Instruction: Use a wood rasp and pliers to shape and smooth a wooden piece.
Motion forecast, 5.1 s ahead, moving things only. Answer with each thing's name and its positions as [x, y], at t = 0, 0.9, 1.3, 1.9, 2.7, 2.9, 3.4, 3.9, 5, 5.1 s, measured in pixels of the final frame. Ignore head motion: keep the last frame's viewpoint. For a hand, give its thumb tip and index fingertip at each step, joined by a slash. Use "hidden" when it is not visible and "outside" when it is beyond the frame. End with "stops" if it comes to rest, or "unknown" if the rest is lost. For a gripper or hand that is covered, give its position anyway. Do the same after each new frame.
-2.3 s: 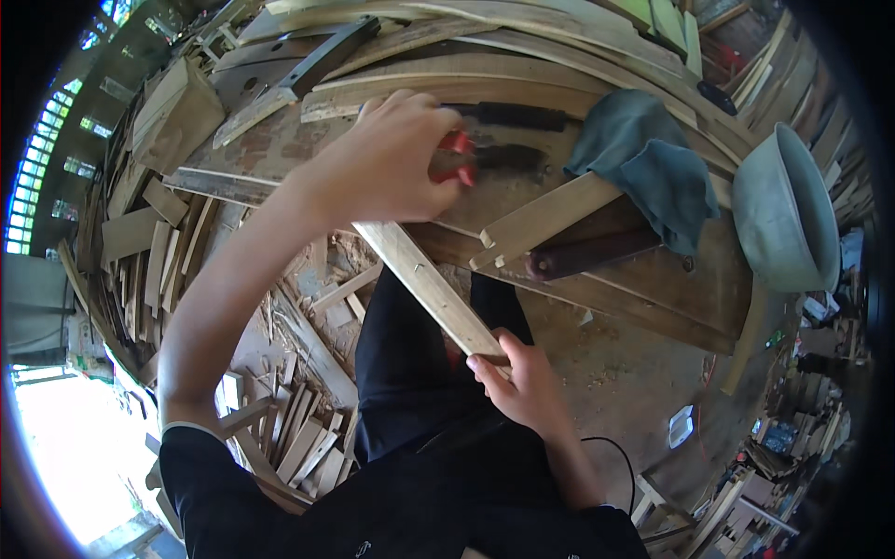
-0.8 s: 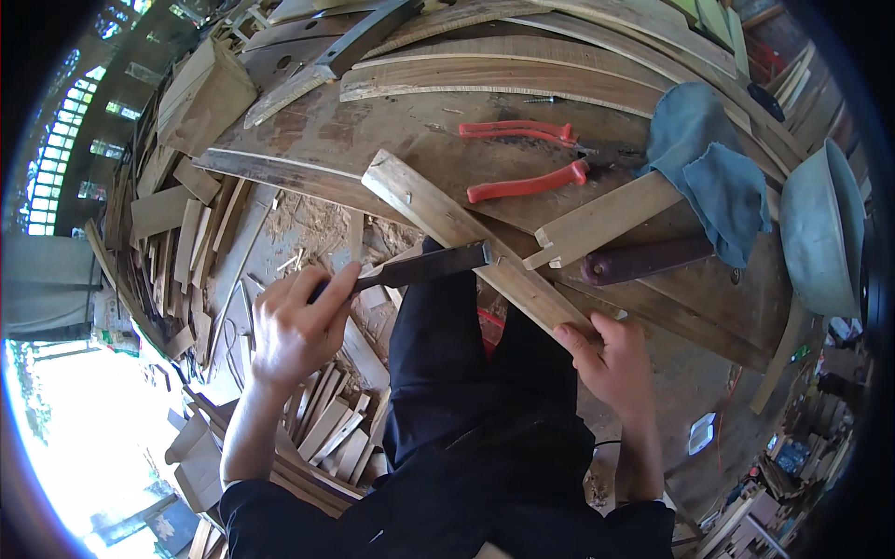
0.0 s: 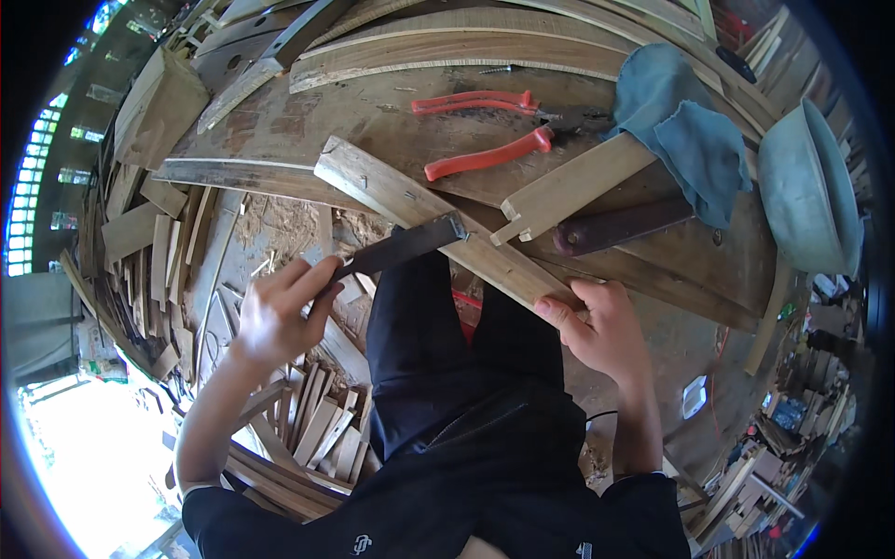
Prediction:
wooden slat with nails: [447, 231] [445, 237] [440, 241] [442, 239] [441, 234] [446, 234] [448, 242] [437, 252] [479, 317] [479, 318]
blue-handled flat chisel or rasp: [364, 261] [341, 215] [366, 161] [347, 255] [380, 281] [356, 263] [327, 233] [304, 182] [344, 271] [344, 269]
left hand: [331, 287]/[339, 257] [286, 210]/[309, 186] [318, 134]/[350, 118] [318, 259]/[322, 246] [381, 291]/[383, 272] [381, 257]/[387, 246] [356, 226]/[384, 221] [336, 212]/[365, 213] [426, 301]/[372, 282] [428, 302]/[376, 281]
right hand: [538, 302]/[572, 317] [537, 301]/[570, 322] [531, 299]/[575, 320] [532, 299]/[567, 317] [546, 309]/[566, 319] [551, 293]/[583, 311] [545, 292]/[586, 312] [539, 290]/[569, 305] [520, 337]/[547, 347] [518, 339]/[537, 339]

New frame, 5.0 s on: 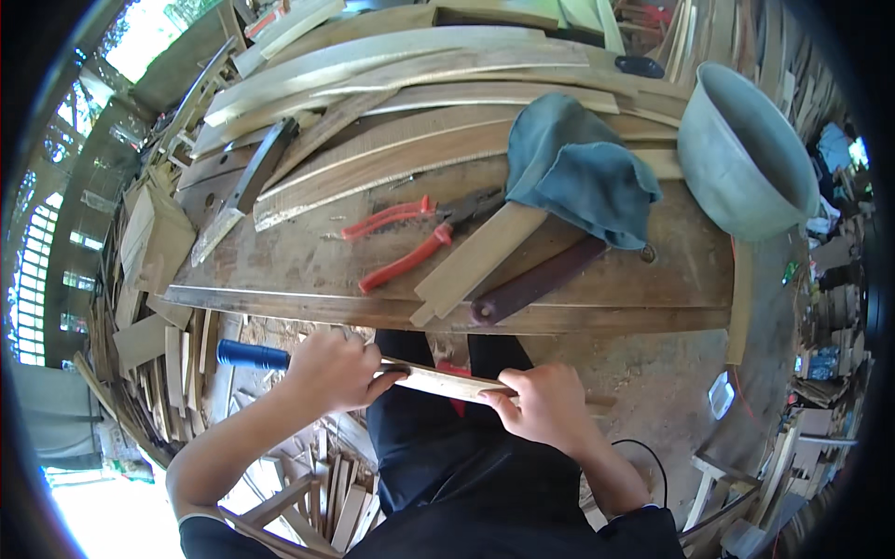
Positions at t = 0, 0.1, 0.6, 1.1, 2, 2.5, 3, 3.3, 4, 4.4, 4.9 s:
wooden slat with nails: [445, 384] [447, 385] [447, 391] [447, 386] [431, 390] [396, 369] [405, 358] [407, 364] [472, 329] [488, 275] [452, 319]
red-handled pliers: [427, 231] [427, 231] [427, 231] [427, 231] [427, 231] [427, 231] [427, 231] [427, 231] [417, 220] [321, 242] [328, 324]
blue-handled flat chisel or rasp: [329, 365] [329, 363] [355, 391] [360, 393] [372, 411] [393, 416] [258, 434] [282, 237] [307, 230] stops
left hand: [398, 379]/[351, 371] [399, 379]/[355, 369] [406, 404]/[375, 393] [422, 406]/[387, 389] [410, 402]/[384, 401] [404, 427]/[399, 409] [313, 461]/[273, 370] [366, 245]/[327, 181] [413, 254]/[404, 229] [334, 295]/[336, 286] [341, 363]/[324, 348]
right hand: [486, 394]/[515, 397] [486, 396]/[506, 392] [474, 387]/[482, 380] [472, 386]/[489, 377] [471, 389]/[495, 387] [471, 394]/[488, 392] [496, 401]/[497, 397] [503, 411]/[504, 405] [547, 411]/[540, 411] [548, 404]/[534, 399] [517, 415]/[501, 404]

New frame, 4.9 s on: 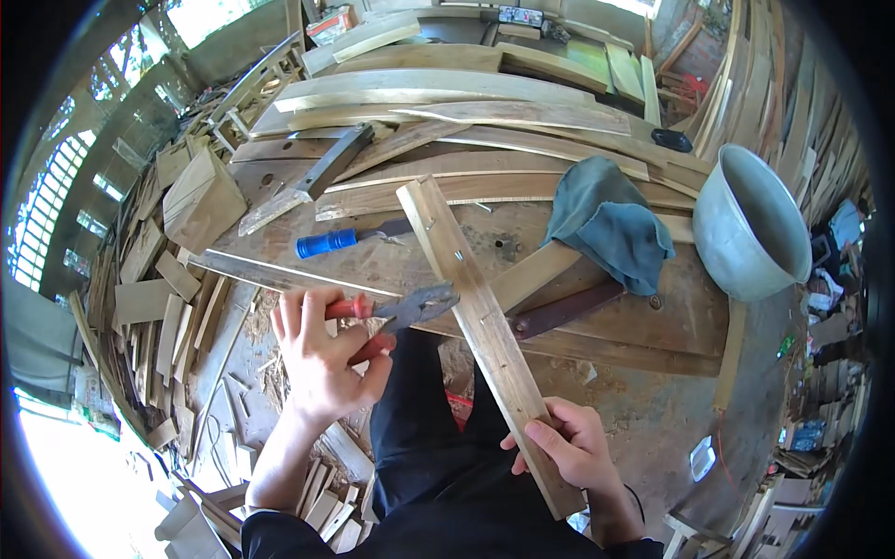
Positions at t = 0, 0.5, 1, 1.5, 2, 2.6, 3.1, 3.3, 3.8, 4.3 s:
wooden slat with nails: [487, 335] [488, 336] [490, 340] [483, 338] [464, 327] [458, 327] [458, 333] [452, 340] [444, 374] [445, 374]
red-handled pliers: [380, 319] [405, 340] [415, 343] [410, 345] [402, 347] [397, 348] [393, 345] [386, 350] [368, 385] [379, 387]
left hand: [381, 357]/[369, 341] [398, 368]/[388, 349] [410, 355]/[397, 315] [408, 358]/[395, 338] [396, 378]/[388, 369] [390, 370]/[392, 332] [391, 353]/[384, 334] [379, 366]/[377, 335] [371, 406]/[358, 358] [377, 422]/[371, 368]
right hand: [531, 425]/[516, 416] [521, 418]/[506, 412] [514, 417]/[499, 412] [511, 415]/[498, 409] [502, 413]/[489, 400] [499, 420]/[488, 401] [495, 421]/[483, 410] [491, 423]/[479, 415] [485, 443]/[471, 443] [483, 443]/[470, 442]

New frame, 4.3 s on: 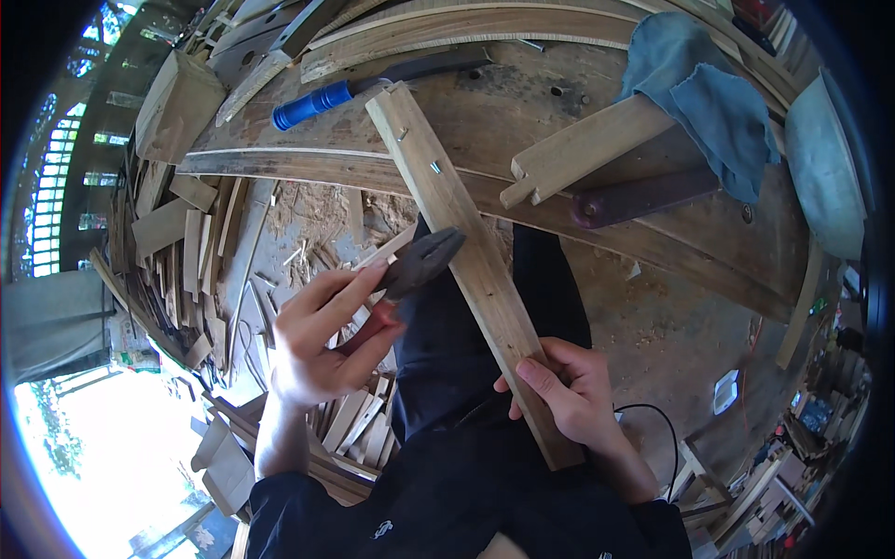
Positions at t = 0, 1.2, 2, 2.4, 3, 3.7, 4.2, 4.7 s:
red-handled pliers: [387, 291] [366, 305] [360, 300] [395, 301] [367, 306] [403, 280] [376, 310] [407, 327]
left hand: [387, 334]/[375, 265] [385, 325]/[371, 273] [378, 325]/[358, 263] [393, 336]/[385, 278] [379, 332]/[356, 276] [394, 320]/[389, 262] [381, 332]/[358, 274] [404, 336]/[406, 300]
right hand: [522, 365]/[506, 360] [520, 362]/[503, 359] [517, 355]/[499, 358] [515, 351]/[497, 348] [515, 354]/[496, 352] [518, 348]/[501, 348] [526, 356]/[498, 351] [544, 341]/[485, 377]

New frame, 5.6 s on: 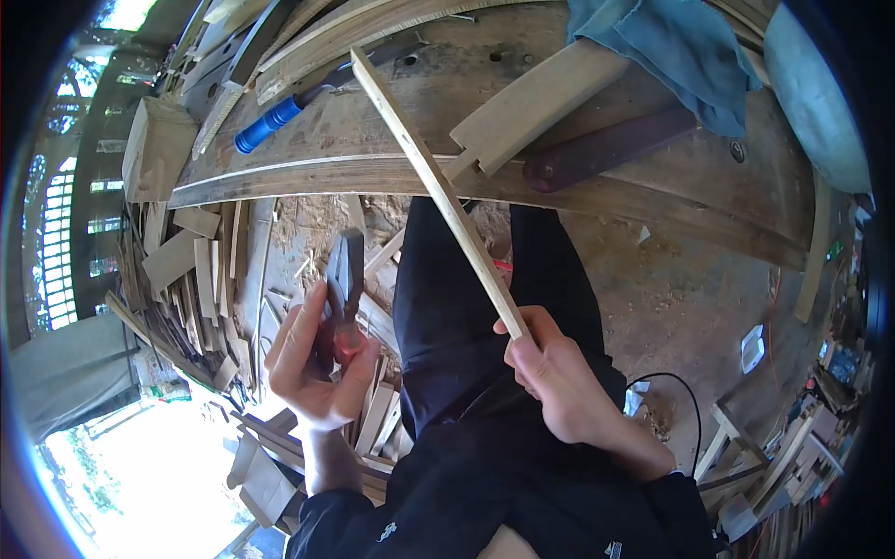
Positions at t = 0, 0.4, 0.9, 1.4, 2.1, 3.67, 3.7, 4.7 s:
wooden slat with nails: [454, 217] [420, 230] [434, 224] [434, 219] [433, 223] [434, 220] [432, 221] [476, 239]
red-handled pliers: [343, 310] [394, 338] [399, 291] [425, 287] [427, 284] [422, 273] [412, 277] hidden
left hand: [362, 344]/[319, 279] [407, 385]/[397, 312] [389, 326]/[387, 271] [441, 321]/[420, 284] [448, 311]/[424, 276] [424, 283]/[418, 279] [422, 289]/[417, 285] [754, 9]/outside
right hand: [515, 335]/[496, 340] [505, 326]/[536, 282] [508, 320]/[541, 276] [502, 317]/[533, 277] [507, 314]/[522, 304] [505, 269]/[518, 267] [504, 265]/[515, 263] [519, 275]/[526, 267]

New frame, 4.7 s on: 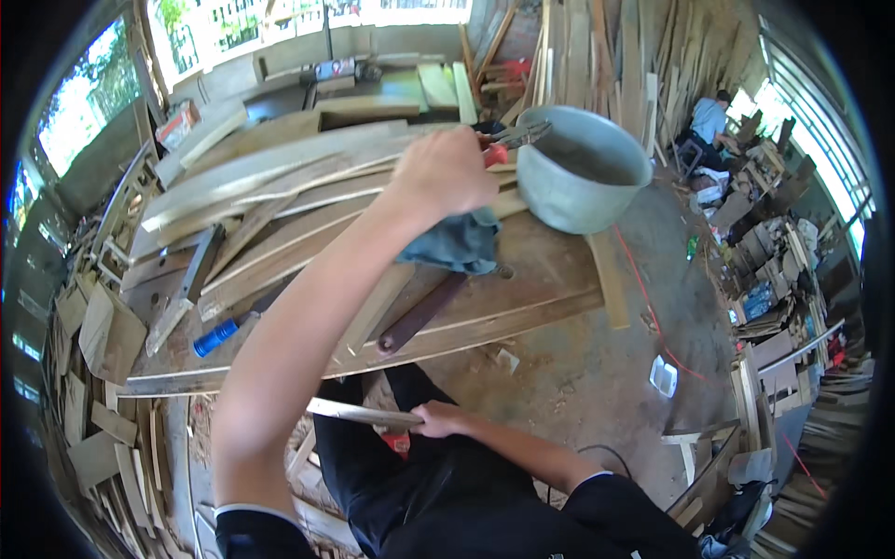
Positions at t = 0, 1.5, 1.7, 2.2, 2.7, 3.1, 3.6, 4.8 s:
wooden slat with nails: [366, 415] [343, 438] [339, 429] [330, 439] [319, 465] [319, 459] [324, 435] [360, 432]
red-handled pliers: [496, 147] [309, 486] [317, 484] [319, 484] [312, 493] [318, 492] [316, 480] [263, 458]
left hand: [473, 179]/[465, 170] [336, 515]/[310, 477] [331, 504]/[294, 470] [329, 495]/[286, 465] [322, 503]/[282, 476] [320, 500]/[302, 474] [326, 493]/[300, 465] [273, 473]/[231, 445]
right hand: [410, 430]/[414, 423] [434, 460]/[439, 462] [436, 458]/[442, 460] [435, 460]/[419, 448] [446, 469]/[407, 450] [423, 461]/[401, 448] [419, 452]/[410, 445] [443, 455]/[456, 457]

